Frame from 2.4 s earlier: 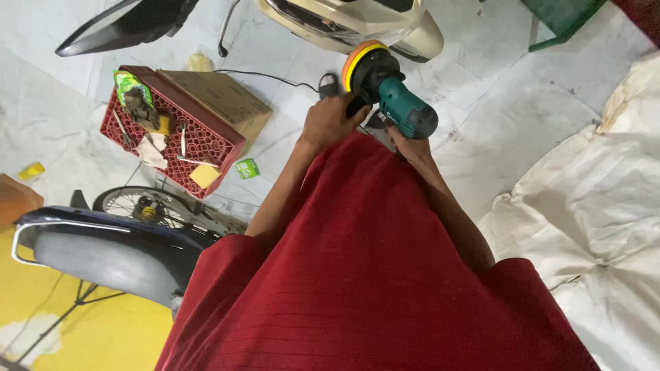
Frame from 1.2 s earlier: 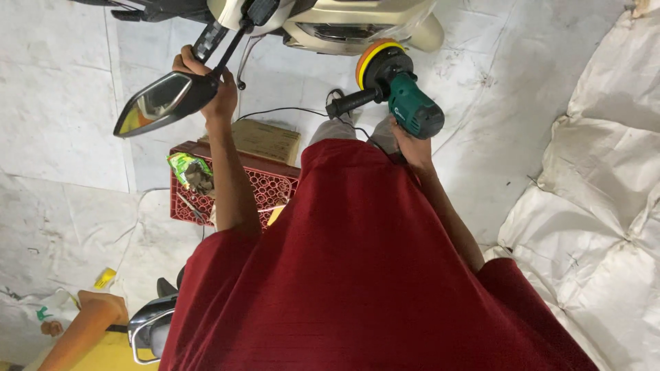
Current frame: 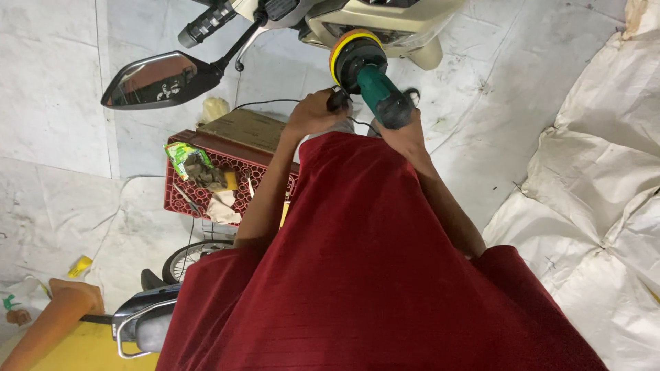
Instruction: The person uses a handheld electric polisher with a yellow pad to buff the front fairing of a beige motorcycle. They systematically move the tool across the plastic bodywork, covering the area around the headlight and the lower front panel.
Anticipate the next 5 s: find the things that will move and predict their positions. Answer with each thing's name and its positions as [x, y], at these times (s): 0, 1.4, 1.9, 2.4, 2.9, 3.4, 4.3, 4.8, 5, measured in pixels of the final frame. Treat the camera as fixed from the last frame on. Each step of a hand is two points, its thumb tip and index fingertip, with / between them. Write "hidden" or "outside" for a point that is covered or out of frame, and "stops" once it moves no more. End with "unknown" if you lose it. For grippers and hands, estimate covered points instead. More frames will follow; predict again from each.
green electric polisher with yellow pad: [372, 79] [373, 69] [358, 73] [350, 70] [361, 63] [358, 60] [330, 58] [336, 53] [366, 56]
left hand: [349, 111]/[341, 102] [342, 101]/[332, 91] [333, 105]/[322, 95] [326, 103]/[314, 94] [332, 94]/[322, 86] [331, 90]/[318, 82] [304, 90]/[294, 84] [310, 81]/[298, 76] [338, 84]/[328, 73]
right hand: [374, 119]/[386, 106] [381, 108]/[387, 97] [368, 111]/[377, 102] [364, 111]/[370, 102] [370, 103]/[375, 90] [367, 102]/[375, 90] [339, 99]/[347, 83] [349, 98]/[361, 87] [369, 98]/[381, 91]

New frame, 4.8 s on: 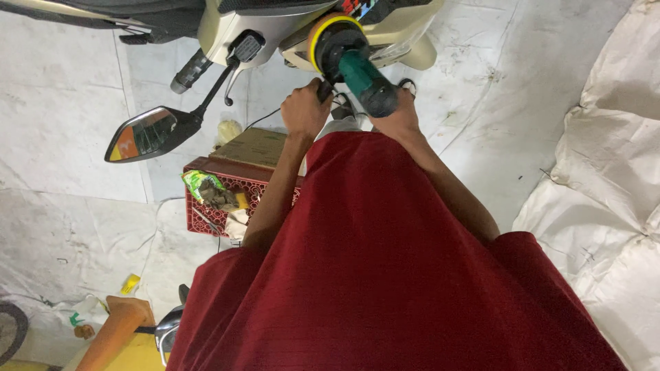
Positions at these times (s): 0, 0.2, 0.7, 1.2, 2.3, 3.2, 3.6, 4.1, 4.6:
green electric polisher with yellow pad: [353, 66] [382, 68] [373, 82] [337, 92] [335, 89] [374, 83] [330, 89] [360, 84] [392, 81]
left hand: [330, 94]/[318, 90] [356, 95]/[346, 85] [350, 111]/[339, 104] [320, 122]/[309, 121] [316, 120]/[304, 119] [348, 112]/[339, 103] [312, 119]/[300, 116] [337, 112]/[328, 106] [365, 106]/[354, 98]
right hand: [367, 108]/[378, 97] [387, 107]/[397, 99] [381, 115]/[389, 105] [354, 125]/[361, 118] [352, 124]/[360, 114] [383, 117]/[388, 110] [344, 122]/[351, 113] [371, 117]/[376, 100] [397, 113]/[402, 104]

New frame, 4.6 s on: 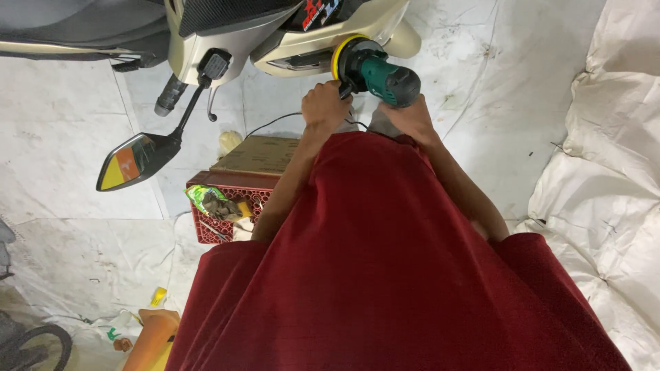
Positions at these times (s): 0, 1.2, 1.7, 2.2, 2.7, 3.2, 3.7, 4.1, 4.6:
green electric polisher with yellow pad: [374, 71] [348, 78] [377, 73] [369, 80] [328, 79] [355, 60] [358, 56] [350, 54] [373, 50]
left hand: [349, 100]/[338, 92] [325, 108]/[316, 103] [353, 101]/[342, 96] [347, 109]/[335, 103] [308, 111]/[298, 109] [328, 90]/[317, 79] [329, 80]/[320, 65] [320, 78]/[310, 68] [341, 70]/[335, 53]
right hand: [382, 104]/[387, 94] [362, 110]/[365, 91] [386, 106]/[390, 100] [380, 112]/[386, 103] [347, 113]/[354, 101] [362, 97]/[370, 81] [361, 98]/[380, 79] [357, 103]/[375, 78] [367, 90]/[383, 71]

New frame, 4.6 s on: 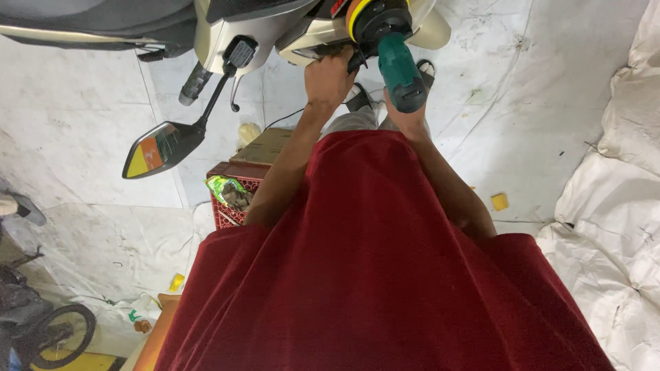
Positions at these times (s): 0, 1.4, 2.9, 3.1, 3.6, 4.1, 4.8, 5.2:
green electric polisher with yellow pad: [392, 49] [363, 57] [351, 70] [360, 66] [379, 68] [376, 74] [350, 69] [371, 57]
left hand: [357, 68]/[352, 51] [333, 79]/[325, 68] [322, 94]/[310, 90] [330, 90]/[319, 83] [350, 92]/[343, 76] [348, 102]/[338, 91] [328, 96]/[321, 94] [342, 81]/[334, 72]
right hand: [384, 90]/[402, 71] [364, 101]/[386, 87] [354, 113]/[374, 96] [360, 111]/[383, 95] [375, 106]/[385, 93] [376, 113]/[397, 95] [357, 107]/[361, 94] [372, 103]/[397, 84]

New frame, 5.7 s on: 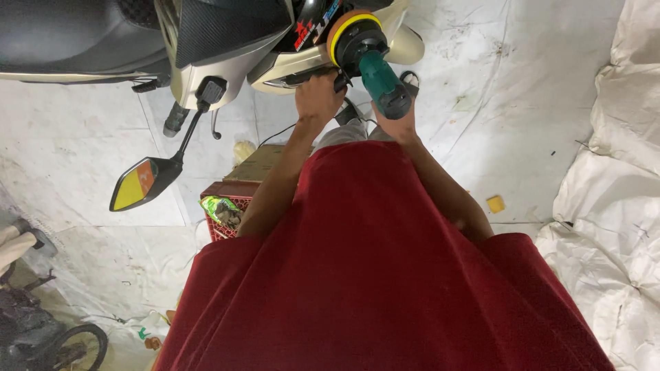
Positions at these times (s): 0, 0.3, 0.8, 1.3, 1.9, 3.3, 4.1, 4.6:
green electric polisher with yellow pad: [371, 64] [372, 63] [337, 75] [317, 89] [371, 66] [339, 89] [422, 114] [447, 135]
left hand: [345, 90]/[337, 76] [344, 92]/[337, 76] [314, 102]/[303, 100] [300, 116]/[290, 116] [345, 93]/[335, 84] [317, 118]/[308, 117] [407, 145]/[397, 139] [439, 163]/[426, 162]
right hand: [371, 102]/[389, 81] [372, 103]/[383, 84] [352, 114]/[363, 97] [333, 121]/[337, 108] [375, 108]/[396, 91] [355, 124]/[359, 118] [440, 150]/[448, 138] [468, 157]/[472, 150]

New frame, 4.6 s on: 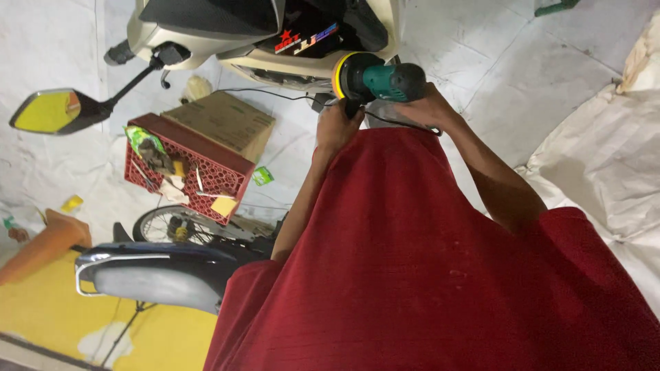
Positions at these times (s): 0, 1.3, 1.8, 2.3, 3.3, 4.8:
green electric polisher with yellow pad: [377, 79] [372, 111] [344, 117] [374, 113] [343, 114] [360, 120]
left hand: [363, 108]/[351, 105] [352, 138]/[346, 131] [325, 147]/[318, 138] [350, 136]/[344, 128] [321, 142]/[315, 132] [334, 145]/[328, 137]
right hand: [392, 108]/[397, 101] [383, 137]/[389, 129] [356, 145]/[361, 133] [383, 140]/[386, 128] [354, 142]/[358, 129] [371, 151]/[375, 141]

